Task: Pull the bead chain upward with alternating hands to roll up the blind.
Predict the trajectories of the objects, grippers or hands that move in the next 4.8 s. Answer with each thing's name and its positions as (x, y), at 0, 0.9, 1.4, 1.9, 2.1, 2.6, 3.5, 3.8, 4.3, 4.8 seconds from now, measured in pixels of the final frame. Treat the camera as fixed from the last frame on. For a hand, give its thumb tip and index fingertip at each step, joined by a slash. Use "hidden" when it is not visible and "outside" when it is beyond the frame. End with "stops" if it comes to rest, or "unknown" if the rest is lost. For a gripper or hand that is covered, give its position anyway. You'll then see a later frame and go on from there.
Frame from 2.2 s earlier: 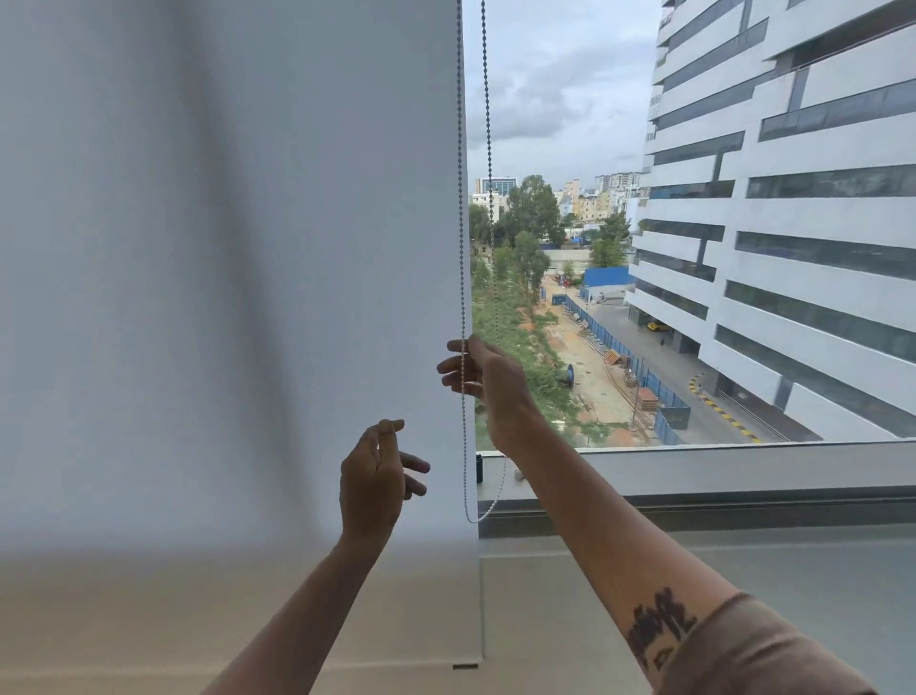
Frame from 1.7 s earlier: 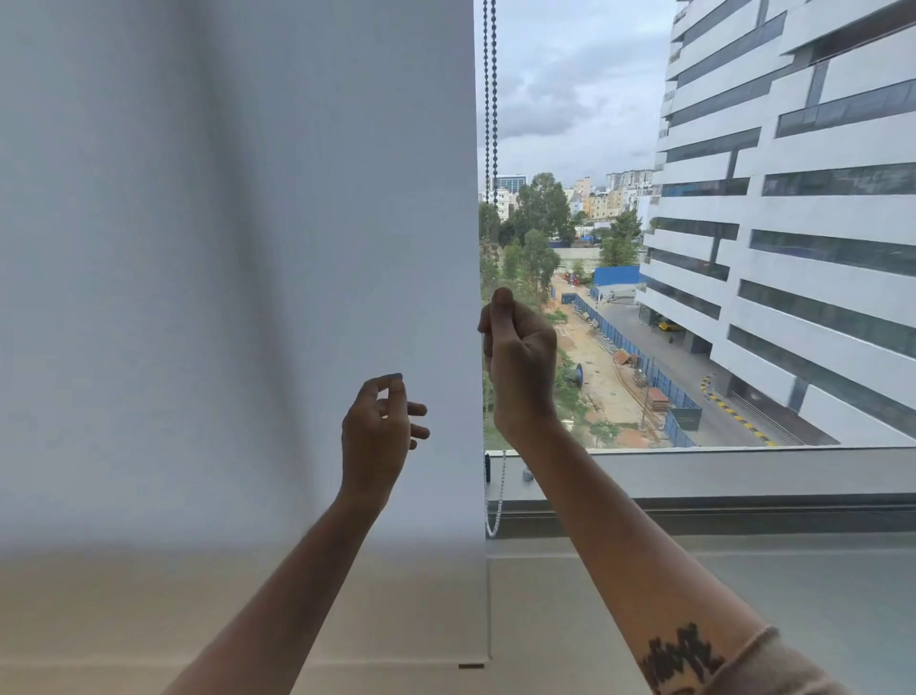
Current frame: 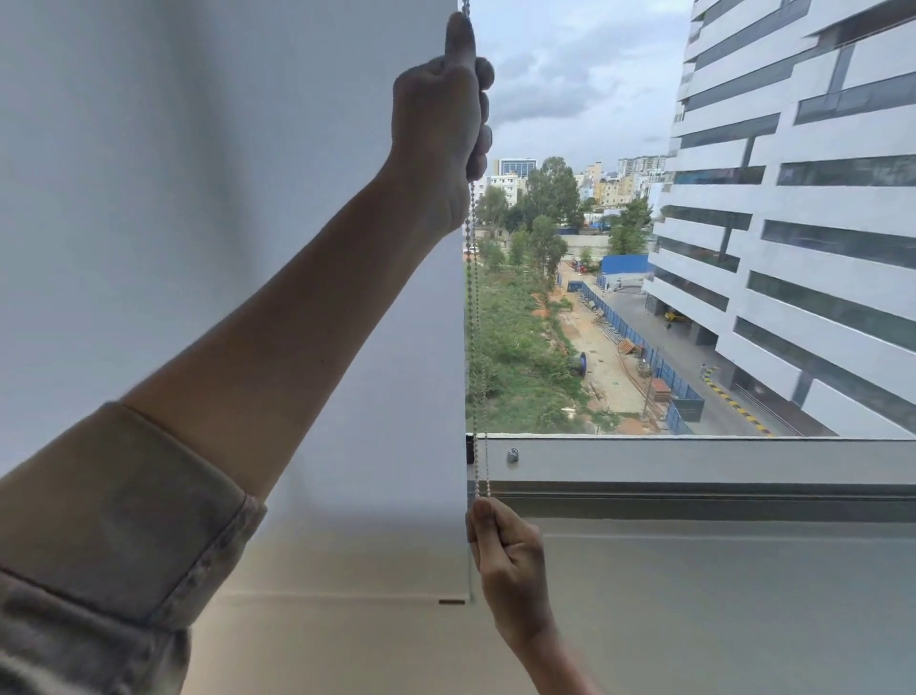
white bead chain: (474, 287) (463, 233) (463, 284) (466, 274) (470, 271) (496, 176) (460, 276) (454, 299) (454, 291) (471, 291)
grey roller blind: (215, 272) (203, 290) (199, 275) (205, 264) (197, 260) (191, 242) (211, 208) (220, 199) (205, 184) (201, 164)
left hand: (471, 39)/(499, 91) (454, 249)/(465, 313) (454, 389)/(459, 444) (458, 491)/(469, 529) (458, 510)/(465, 549) (438, 506)/(475, 550) (373, 70)/(474, 126) (417, 12)/(444, 125) (430, 226)/(423, 314) (469, 395)/(478, 476)
right hand: (478, 496)/(475, 541) (499, 384)/(467, 400) (479, 176)/(424, 208) (465, 10)/(429, 13) (470, 32)/(459, 42) (493, 169)/(471, 208) (448, 469)/(438, 512) (459, 511)/(449, 557) (457, 556)/(444, 580) (488, 344)/(451, 349)

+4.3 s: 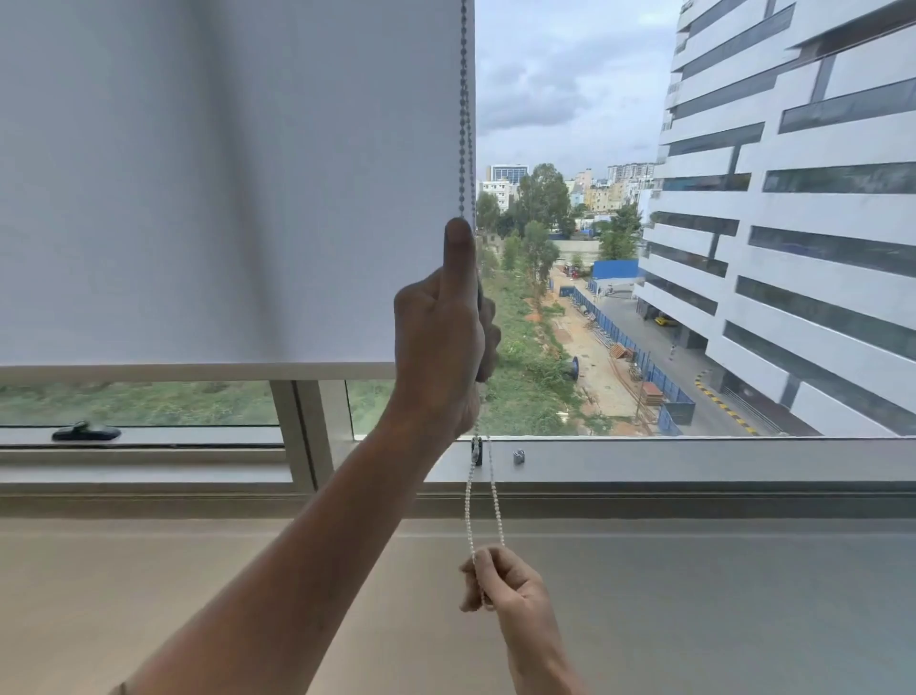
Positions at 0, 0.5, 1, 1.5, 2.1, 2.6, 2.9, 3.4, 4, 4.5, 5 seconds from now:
white bead chain: (477, 294) (489, 294) (490, 275) hidden hidden hidden (484, 307) (535, 245) (486, 244) (465, 265) (479, 255)
grey roller blind: (235, 191) (226, 171) (222, 160) hidden hidden hidden (171, 32) outside outside outside outside
left hand: (461, 231)/(456, 315) (495, 393)/(500, 472) (500, 450)/(491, 525) unknown
right hand: (475, 552)/(463, 577) (507, 345)/(471, 350) (500, 49)/(451, 66) unknown

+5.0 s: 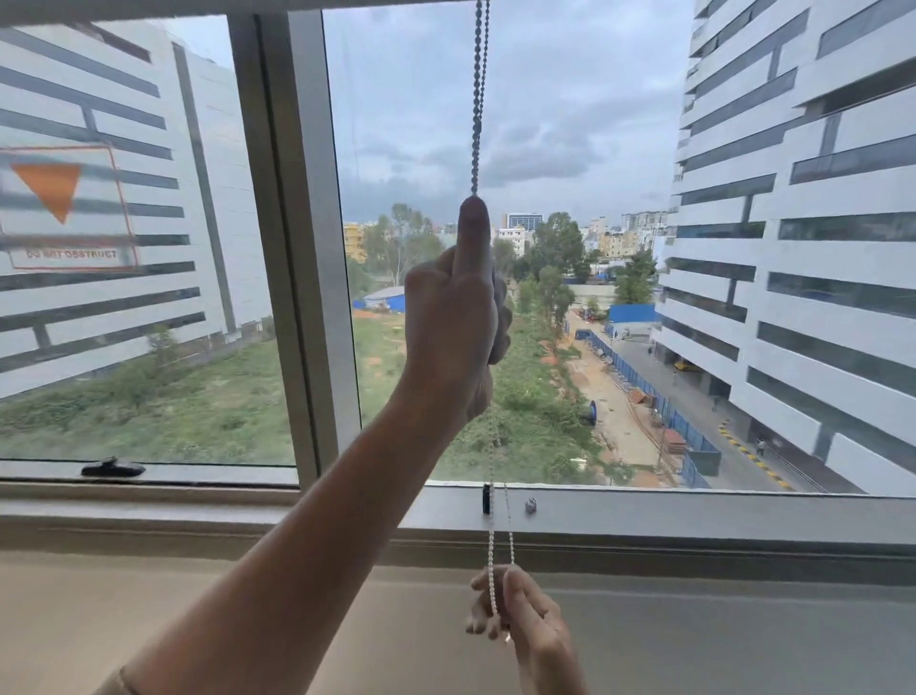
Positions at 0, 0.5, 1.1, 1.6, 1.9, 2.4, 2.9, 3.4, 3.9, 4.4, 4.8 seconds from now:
white bead chain: (487, 322) (477, 303) (500, 301) (508, 315) (495, 306) (483, 325) (486, 285) (485, 299) (499, 291) (498, 235) (492, 242)
left hand: (477, 211)/(474, 295) (482, 390)/(506, 473) (513, 536)/(494, 611) (511, 578)/(480, 635) (468, 547)/(490, 598) (421, 329)/(475, 365) (432, 61)/(511, 134) (480, 79)/(468, 147) (487, 212)/(501, 284) (497, 262)/(499, 325) (498, 264)/(496, 328)
right hand: (501, 569)/(471, 597) (521, 356)/(488, 369) (515, 111)/(474, 137) (524, 102)/(528, 112) (539, 96)/(563, 139) (507, 225)/(526, 274) (480, 349)/(502, 392) (482, 395)/(500, 436) (527, 274)/(500, 295) (510, 103)/(468, 127) (502, 68)/(494, 87)

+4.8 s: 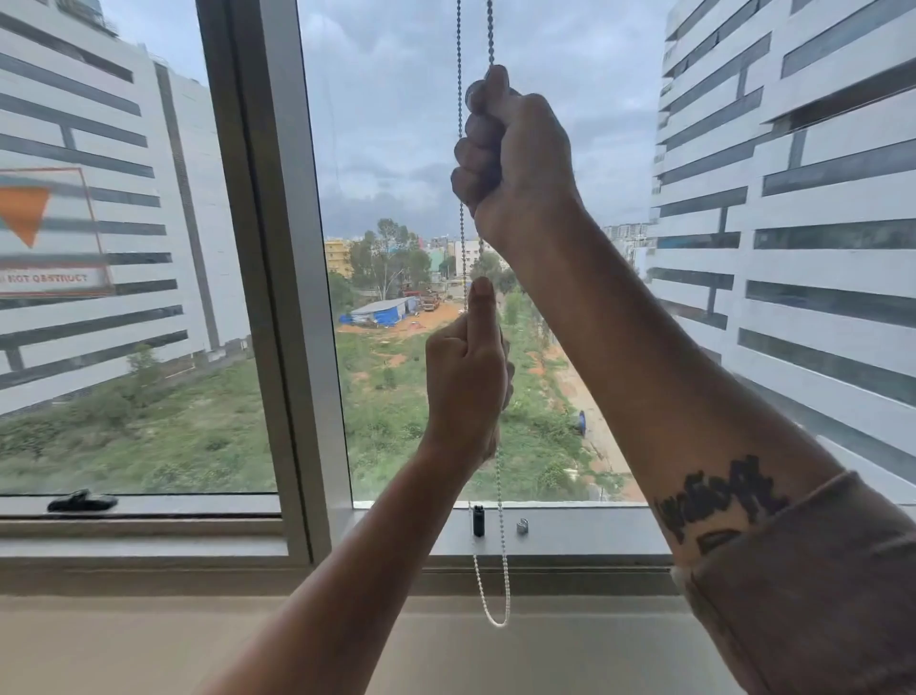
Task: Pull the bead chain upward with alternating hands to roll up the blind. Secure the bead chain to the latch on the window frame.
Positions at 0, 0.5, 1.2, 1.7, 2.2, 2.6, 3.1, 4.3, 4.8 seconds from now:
white bead chain: (475, 265) (491, 304) (521, 368) (505, 384) (550, 402) (567, 401) (510, 402) (528, 412) (537, 399)
black chain latch: (478, 520) (478, 520) (478, 520) (478, 520) (480, 517) (477, 518) (461, 558) (479, 567) (480, 545)
left hand: (483, 287)/(482, 354) (502, 320)/(512, 374) (498, 496)/(500, 507) (456, 530)/(450, 514) (483, 533)/(478, 510) (475, 535)/(481, 517) (473, 574)/(467, 547) (483, 589)/(479, 554) (489, 562)/(479, 536)
right hand: (481, 91)/(474, 110) (507, 195)/(498, 219) (518, 455)/(519, 474) (500, 529)/(504, 539) (495, 550)/(496, 547) (495, 551)/(494, 545) (476, 564)/(479, 561) (488, 580)/(491, 567) (507, 561)/(511, 543)

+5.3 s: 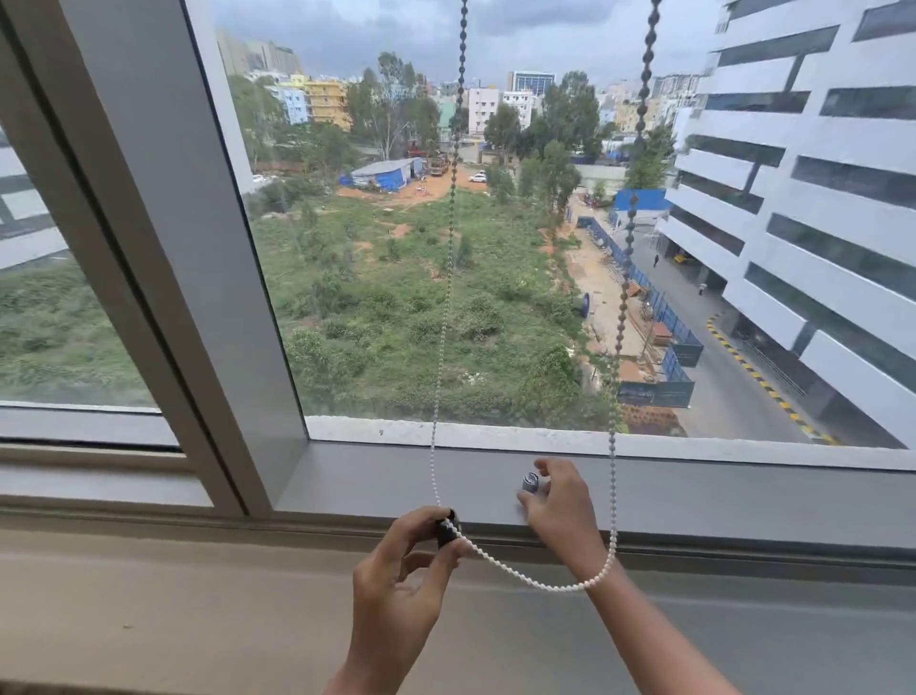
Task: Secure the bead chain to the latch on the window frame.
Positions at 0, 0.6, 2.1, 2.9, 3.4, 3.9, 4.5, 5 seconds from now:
white bead chain: (623, 315) (599, 312) (635, 316) (626, 320) stops
black chain latch: (447, 530) (431, 513) (449, 530) (450, 539) (445, 542) (437, 541) stops
small silver latch cap: (531, 483) (506, 450) (459, 491) (457, 497) (455, 511) (448, 510) (439, 514) (430, 520)
left hand: (459, 540)/(442, 508) (442, 523)/(425, 493) (468, 540)/(451, 504) (467, 549)/(434, 495) (464, 554)/(440, 494) (456, 551)/(442, 509) (454, 556)/(439, 517) (448, 554)/(433, 521)
right hand: (527, 499)/(536, 472) (498, 458)/(497, 443) (474, 490)/(472, 470) (473, 497)/(471, 474) (463, 506)/(458, 488) (458, 502)/(450, 487) (445, 507)/(442, 490) (437, 511)/(431, 493)

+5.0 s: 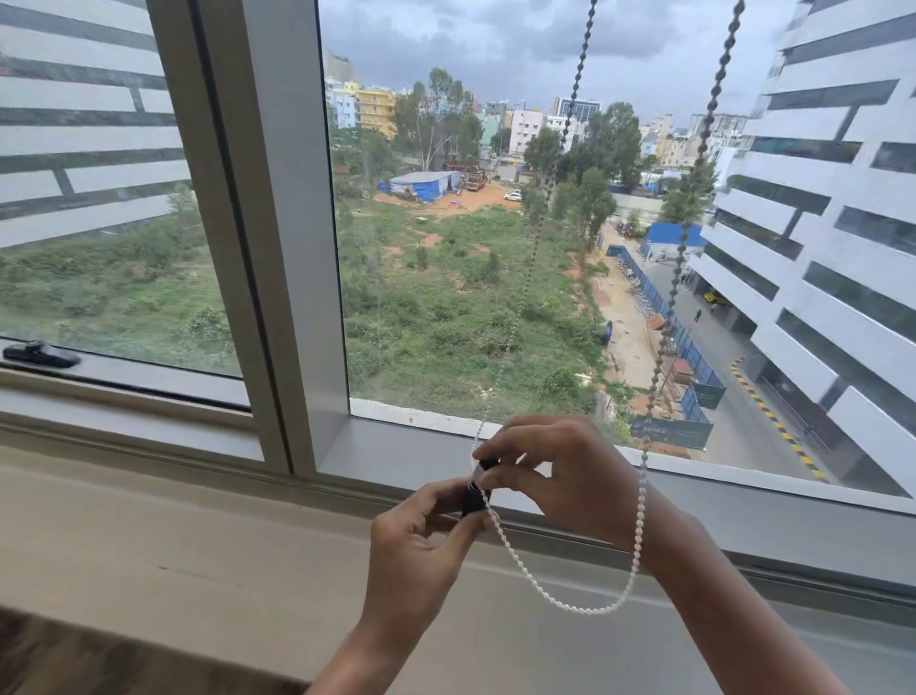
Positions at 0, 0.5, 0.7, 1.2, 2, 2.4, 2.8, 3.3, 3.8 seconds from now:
white bead chain: (668, 322) (667, 320) (665, 320) (667, 321) (614, 335) (596, 339) (573, 330) (557, 326) (550, 318)
black chain latch: (475, 499) (473, 503) (471, 507) (469, 515) (474, 526) (487, 529) (493, 536) stops
small silver latch cap: (479, 476) (477, 483) (477, 488) (475, 498) (486, 507) (490, 511) (496, 524) stops
left hand: (487, 513)/(480, 479) (485, 515)/(480, 480) (483, 514)/(481, 483) (482, 523)/(478, 494) (480, 536)/(491, 497) (490, 542)/(491, 509) (491, 551)/(493, 526) (499, 544)/(500, 522) (500, 538)/(513, 514)
right hand: (486, 469)/(482, 454) (482, 478)/(478, 459) (482, 483)/(476, 464) (478, 491)/(467, 476) (484, 502)/(484, 492) (519, 509)/(506, 495) (496, 547)/(497, 522) (500, 535)/(499, 525) (504, 535)/(502, 522)

